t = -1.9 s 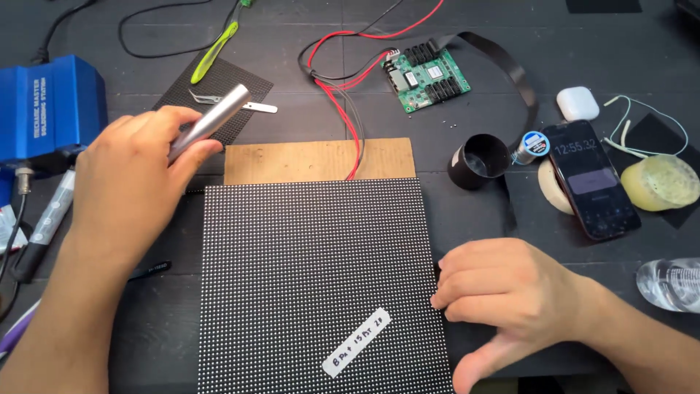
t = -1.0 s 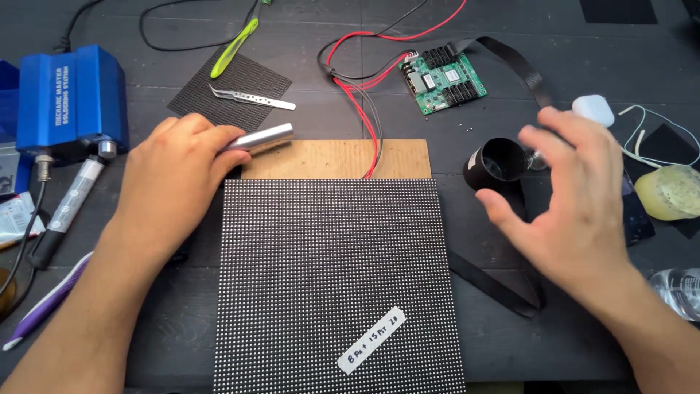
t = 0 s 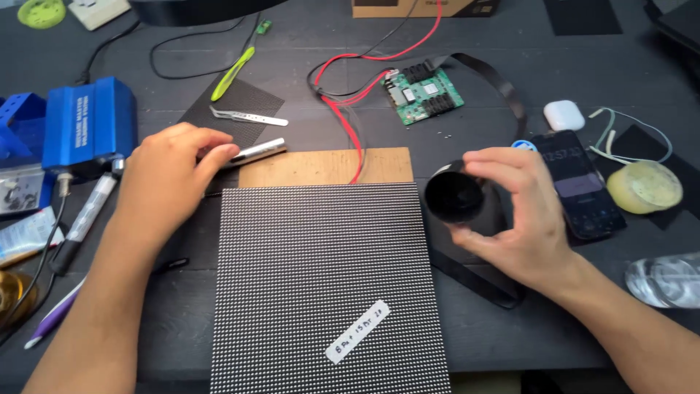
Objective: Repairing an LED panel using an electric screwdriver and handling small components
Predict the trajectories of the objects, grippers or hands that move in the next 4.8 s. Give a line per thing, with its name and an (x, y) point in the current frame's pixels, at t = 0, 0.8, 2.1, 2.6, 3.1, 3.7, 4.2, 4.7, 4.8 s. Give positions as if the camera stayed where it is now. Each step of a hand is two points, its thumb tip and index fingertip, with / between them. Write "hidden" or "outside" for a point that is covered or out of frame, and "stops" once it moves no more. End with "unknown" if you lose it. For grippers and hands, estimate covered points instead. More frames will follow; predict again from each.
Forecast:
small round black screw cup: (457, 194) (494, 208) (467, 197) (451, 202) (461, 188) (466, 192) (466, 192) (452, 204) (450, 213)
left hand: (232, 147)/(230, 148) (462, 209)/(458, 200) (462, 180)/(471, 183) (405, 172)/(417, 160) (330, 196)/(350, 184) (321, 205)/(347, 189) (320, 200)/(356, 186) (361, 194)/(370, 184) (405, 205)/(410, 197)
right hand: (449, 216)/(474, 167) (464, 219)/(499, 177) (450, 223)/(473, 171) (445, 234)/(458, 171) (452, 215)/(464, 156) (449, 221)/(473, 160) (449, 220)/(471, 158) (435, 235)/(458, 168) (432, 245)/(462, 175)

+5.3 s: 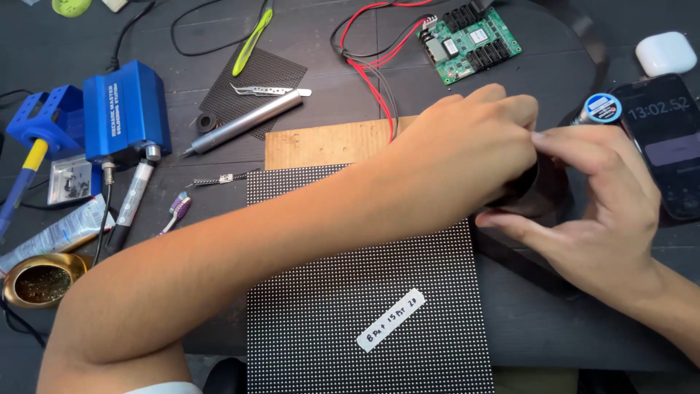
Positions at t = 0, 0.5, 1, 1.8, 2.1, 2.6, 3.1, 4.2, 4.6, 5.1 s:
small round black screw cup: (527, 184) (511, 192) (480, 198) (484, 184) (485, 185) (484, 186) (483, 187) (516, 154) (494, 168) (489, 167)
left hand: (500, 183)/(498, 181) (557, 168)/(525, 162) (461, 172)/(486, 167) (371, 175)/(375, 172) (371, 179)/(376, 178) (364, 177)/(385, 182) (352, 190)/(385, 174) (515, 156)/(508, 156) (500, 170)/(507, 167) (414, 150)/(421, 157)
right hand: (482, 220)/(538, 139) (482, 222)/(521, 146) (468, 241)/(487, 163) (470, 221)/(496, 153) (470, 223)/(495, 152) (470, 222)/(494, 152) (468, 223)/(492, 153) (487, 199)/(537, 122) (481, 214)/(515, 136) (477, 205)/(504, 137)

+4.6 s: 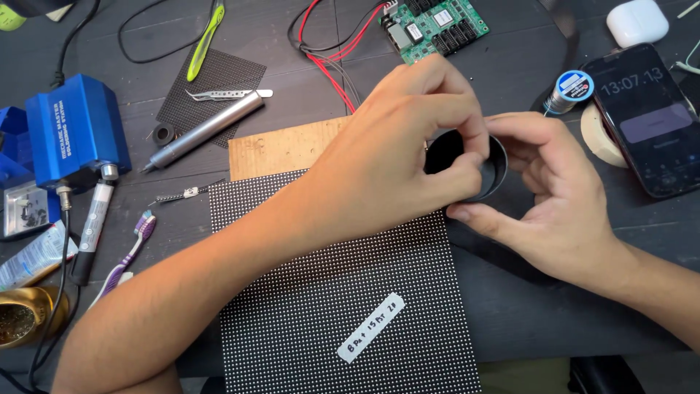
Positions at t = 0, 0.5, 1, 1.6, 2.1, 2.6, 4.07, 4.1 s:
small round black screw cup: (468, 164) (462, 164) (461, 160) (461, 161) (462, 162) (460, 162) (505, 172) (507, 167)
left hand: (470, 171)/(477, 169) (380, 153)/(388, 160) (365, 180)/(382, 178) (371, 181)/(384, 179) (371, 182)/(385, 181) (366, 181)/(383, 172) (476, 179)/(460, 179) (480, 180)/(466, 176)
right hand: (458, 214)/(487, 128) (453, 205)/(476, 130) (452, 201)/(478, 125) (449, 201)/(475, 128) (450, 203)/(476, 126) (449, 201)/(475, 128) (454, 213)/(502, 128) (457, 209)/(505, 122)

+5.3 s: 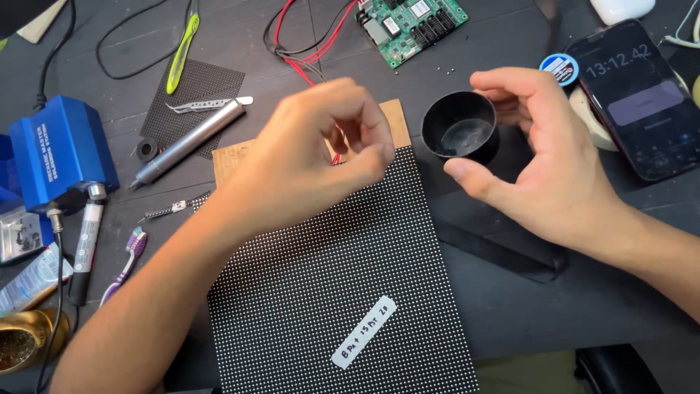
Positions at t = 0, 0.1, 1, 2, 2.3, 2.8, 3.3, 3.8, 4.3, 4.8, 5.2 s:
left hand: (382, 151)/(375, 157) (373, 156)/(373, 172) (378, 171)/(383, 144) (384, 171)/(406, 152) (383, 171)/(407, 151) (382, 169)/(408, 154) (386, 176)/(411, 156) (382, 179)/(409, 155) (388, 174)/(413, 150) stops
right hand: (453, 165)/(481, 82) (453, 159)/(468, 83) (450, 165)/(463, 98) (452, 168)/(469, 98) (451, 169)/(468, 100) (451, 169)/(467, 102) (450, 171)/(467, 103) (452, 169)/(468, 98) (453, 167)/(467, 98) (459, 161)/(469, 98) (452, 170)/(459, 149)

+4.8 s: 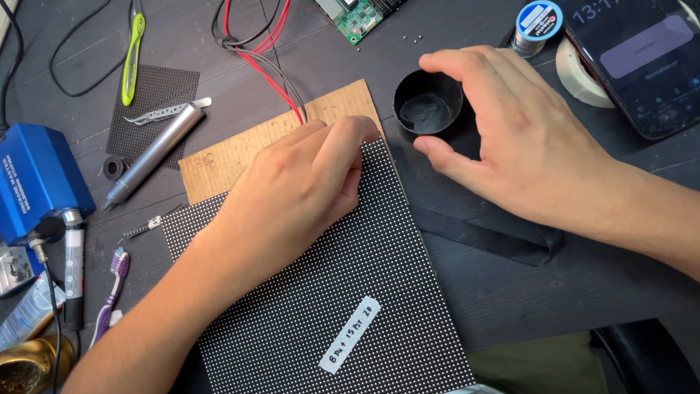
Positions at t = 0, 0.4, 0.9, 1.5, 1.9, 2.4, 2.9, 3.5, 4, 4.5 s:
silver electric screwdriver: (154, 155) (154, 155) (154, 155) (142, 152) (136, 150) (137, 144) (248, 132) (144, 72) (251, 81) (232, 76)
left hand: (349, 161)/(367, 141) (351, 166)/(371, 142) (335, 179)/(366, 142) (184, 143)/(190, 130) (166, 165)/(133, 136) (138, 146)/(148, 134) (256, 179)/(173, 124) (188, 82)/(199, 78) (287, 119)/(282, 85) (274, 113)/(268, 80)
right hand: (425, 143)/(427, 68) (411, 158)/(413, 133) (406, 211)/(395, 188) (396, 222)/(384, 195) (386, 231)/(372, 199) (385, 233)/(368, 202) (389, 235)/(373, 204) (386, 238)/(369, 203) (388, 230)/(372, 203) (385, 201)/(370, 165)

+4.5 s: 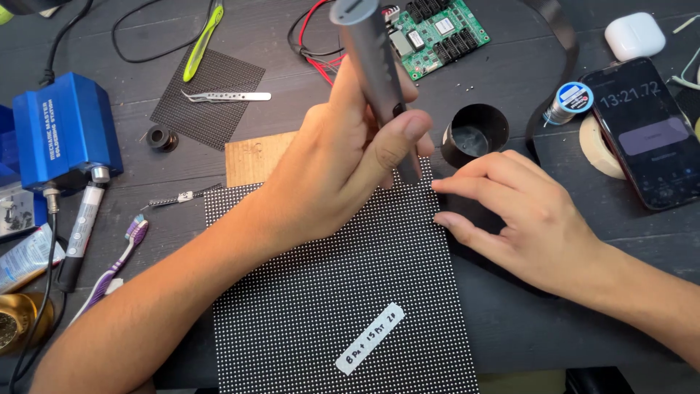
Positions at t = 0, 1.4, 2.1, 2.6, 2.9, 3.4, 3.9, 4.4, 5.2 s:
silver electric screwdriver: (382, 85) (399, 118) (393, 126) (408, 114) (414, 116) (417, 118) (421, 125) (425, 124) (428, 130)
left hand: (418, 121)/(406, 95) (433, 162)/(431, 126) (432, 168)/(428, 135) (433, 154)/(413, 116) (434, 155)/(416, 113) (437, 157)/(415, 119) (443, 164)/(425, 116) (446, 163)/(424, 121) (446, 165)/(411, 141)
right hand: (440, 219)/(435, 185) (439, 205)/(445, 199) (434, 208)/(444, 192) (422, 243)/(428, 203) (421, 246)/(427, 203) (421, 248)/(427, 205) (422, 248)/(428, 205) (422, 249)/(419, 202) (424, 249)/(418, 202)

